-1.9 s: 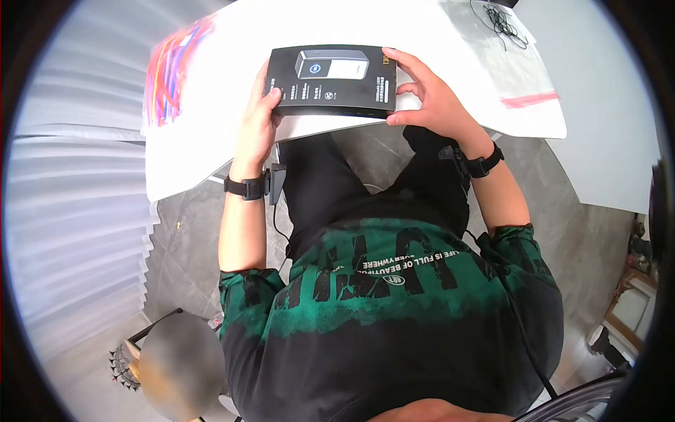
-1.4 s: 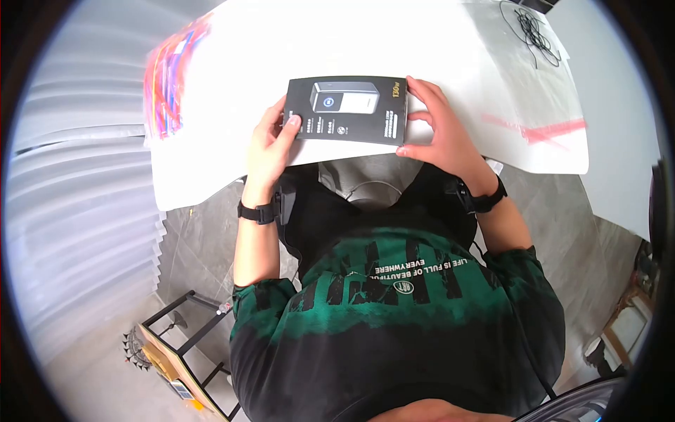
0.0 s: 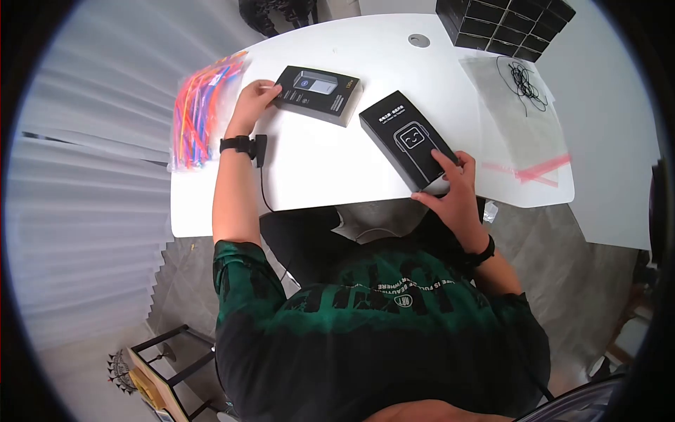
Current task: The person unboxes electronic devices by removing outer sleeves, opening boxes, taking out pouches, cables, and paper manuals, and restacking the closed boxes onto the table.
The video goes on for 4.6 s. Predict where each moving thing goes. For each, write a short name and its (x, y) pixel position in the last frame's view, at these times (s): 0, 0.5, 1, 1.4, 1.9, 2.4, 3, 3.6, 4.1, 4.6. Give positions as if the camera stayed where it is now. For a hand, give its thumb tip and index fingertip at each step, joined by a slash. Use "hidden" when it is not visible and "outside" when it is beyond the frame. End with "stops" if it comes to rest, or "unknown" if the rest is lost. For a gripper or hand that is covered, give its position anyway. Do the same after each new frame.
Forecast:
black outer sleeve with product photo: (316, 94) (299, 92) stops
black inner box with smiley drawing: (408, 142) (401, 141) (396, 144) (394, 144) (387, 142) (392, 143) (411, 133) (421, 133) stops
left hand: (275, 86)/(272, 89) (394, 191)/(382, 159) (388, 192)/(376, 160) (386, 194)/(375, 160) (383, 192)/(382, 165) (391, 182)/(388, 148) (420, 170)/(393, 113) (420, 163)/(424, 117) (389, 150)/(390, 124) (413, 178)/(414, 149)
right hand: (420, 194)/(435, 151) (422, 184)/(427, 152) (417, 191)/(418, 155) (413, 184)/(419, 146) (404, 58)/(416, 36) (408, 148)/(408, 118) (426, 141)/(420, 118) (460, 128)/(459, 111) (446, 139)/(443, 121) (439, 137)/(420, 130)

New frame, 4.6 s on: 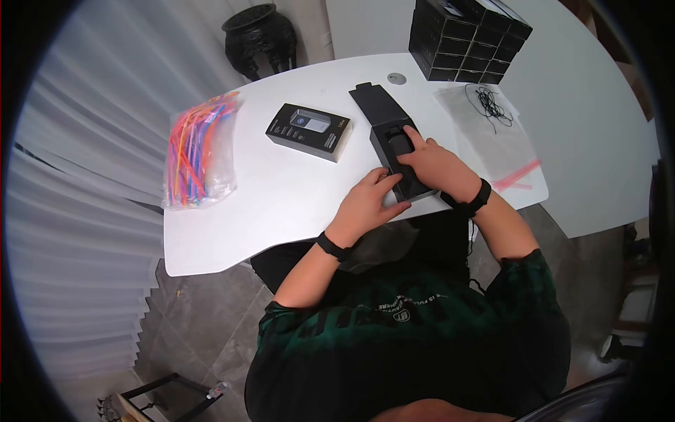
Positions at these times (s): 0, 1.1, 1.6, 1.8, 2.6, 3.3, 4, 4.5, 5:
dark gray fabric pouch: (401, 151) (409, 150) (392, 77) (392, 113) (296, 166) (283, 151) (278, 116) (280, 165) (293, 208)
coiled black cable: hidden hidden hidden hidden hidden hidden (290, 203) (272, 244) (224, 237)
left hand: (401, 202)/(399, 177) (402, 201)/(397, 176) (367, 96)/(360, 74) (368, 104)/(367, 106) (235, 155)/(239, 153) (264, 192)/(275, 180) (275, 196)/(272, 180) (269, 206)/(274, 205) (228, 221)/(233, 208)
right hand: (419, 164)/(402, 160) (423, 138)/(417, 130) (414, 69)/(396, 52) (410, 119)/(390, 96) (359, 162)/(338, 162) (279, 115)/(289, 110) (268, 76)/(274, 74) (291, 112)/(278, 105) (332, 203)/(323, 186)

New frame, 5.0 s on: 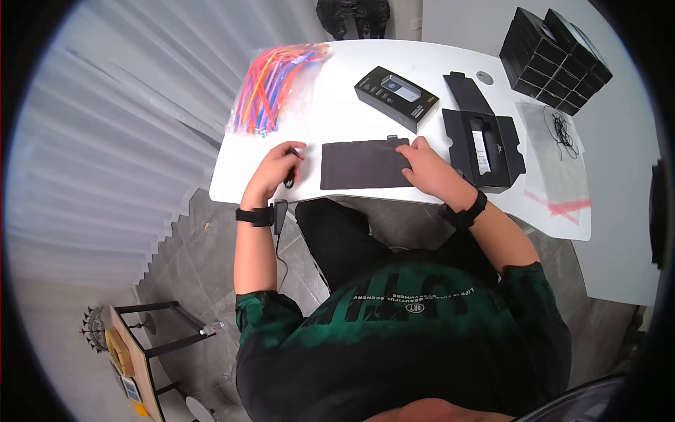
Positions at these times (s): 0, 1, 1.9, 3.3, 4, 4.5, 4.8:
coiled black cable: (290, 171) (343, 162) stops
white paper manuals: (481, 152) (481, 152) (481, 152) (495, 133) (455, 131) (465, 123) (455, 120)
left hand: (297, 158)/(304, 147) (352, 175)/(346, 154) (338, 185)/(334, 156) (486, 154)/(478, 132) (450, 138)/(458, 127) (459, 125)/(470, 125) (451, 123)/(462, 121)
right hand: (405, 171)/(400, 152) (405, 176)/(402, 153) (457, 180)/(455, 159) (503, 144)/(500, 127) (512, 166)/(524, 136) (494, 131)/(499, 98) (494, 133)/(499, 87)

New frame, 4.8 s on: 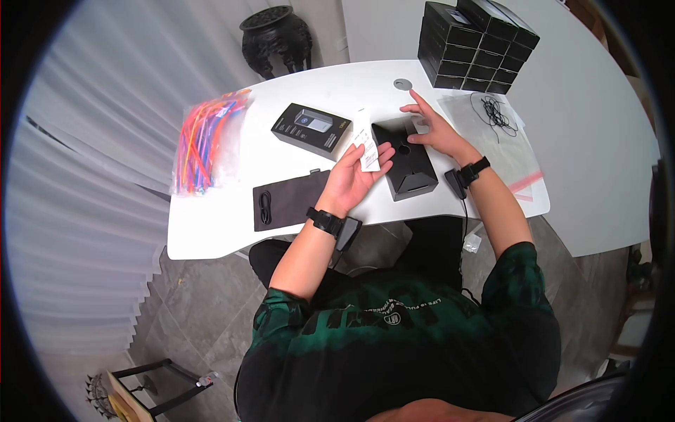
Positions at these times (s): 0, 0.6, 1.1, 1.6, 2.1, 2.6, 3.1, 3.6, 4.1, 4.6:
black outer sleeve with product photo: (311, 130) (311, 130) (311, 130) (311, 130) (311, 130) (311, 130) (311, 130) (323, 133) (297, 136) (288, 138)
black inner box with smiley drawing: (405, 158) (405, 156) (406, 156) (402, 162) (401, 156) (402, 156) (403, 158) (405, 157) (386, 147) (336, 108)
white paper manuals: (365, 140) (355, 154) (374, 161) (409, 151) (407, 149) (407, 150) (408, 150) (412, 151) (392, 139) (339, 95)
left hand: (361, 144)/(373, 138) (352, 160)/(360, 149) (369, 168)/(379, 158) (405, 160)/(410, 162) (400, 168)/(394, 158) (395, 181)/(398, 160) (389, 184)/(394, 164) (309, 151)/(343, 114) (298, 159)/(315, 113) (262, 162)/(258, 112)
right hand: (411, 140)/(409, 92) (432, 194)/(421, 174) (429, 189)/(426, 179) (419, 165)/(420, 141) (422, 162)/(416, 150) (413, 171)/(415, 156) (418, 169)/(421, 152) (418, 189)/(430, 145) (413, 173)/(407, 133) (370, 126)/(357, 81)

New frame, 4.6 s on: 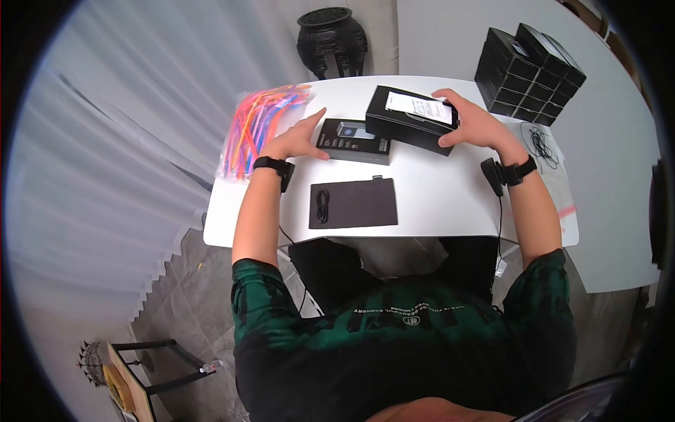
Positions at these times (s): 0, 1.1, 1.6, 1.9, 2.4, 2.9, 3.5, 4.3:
black outer sleeve with product photo: (353, 140) (354, 154) (352, 158) (352, 158) (352, 158) (352, 158) (349, 165) (347, 154)
black inner box with smiley drawing: (411, 119) (353, 127) (354, 135) (354, 135) (354, 135) (354, 135) (352, 144) (348, 134)
white paper manuals: (418, 108) (355, 126) (355, 126) (355, 126) (355, 126) (355, 126) (356, 137) (352, 130)
left hand: (325, 160)/(325, 109) (321, 155)/(320, 125) (297, 162)/(285, 135) (316, 194)/(302, 171) (328, 209)/(313, 200) (313, 207)/(297, 185) stops
right hand: (445, 143)/(435, 97) (383, 135)/(372, 91) (390, 196)/(393, 175) (383, 193)/(390, 171) (385, 198)/(388, 184) (398, 171)/(404, 135) (379, 171)/(371, 117) (375, 158)/(365, 112)

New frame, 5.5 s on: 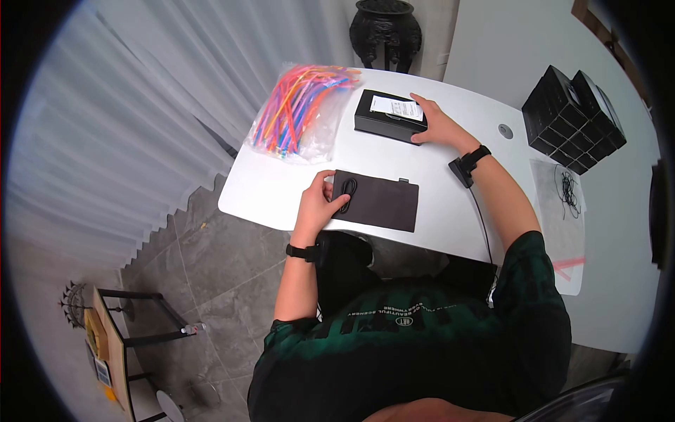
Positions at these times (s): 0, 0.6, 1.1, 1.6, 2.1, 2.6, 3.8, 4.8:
black outer sleeve with product photo: (387, 129) (398, 99) (398, 99) (398, 99) (403, 108) (405, 83) (392, 79) (392, 79)
black inner box with smiley drawing: (390, 112) (390, 123) (390, 125) (423, 116) (477, 158) (474, 165) (390, 109) (386, 105)
white paper manuals: (397, 108) (383, 164) (383, 164) (383, 164) (383, 164) (383, 164) (383, 164) (355, 156)
left hand: (346, 199)/(334, 175) (354, 197)/(343, 164) (350, 194)/(341, 166) (347, 196)/(336, 171) (389, 135)/(405, 103) (391, 100)/(408, 70) (358, 189)/(353, 169) (343, 218)/(346, 190)
right hand: (414, 140)/(411, 94) (411, 201)/(414, 181) (418, 157)/(416, 125) (447, 147)/(450, 105) (495, 190)/(501, 153) (490, 196)/(494, 163) (413, 126)/(408, 102) (374, 163)/(371, 146)

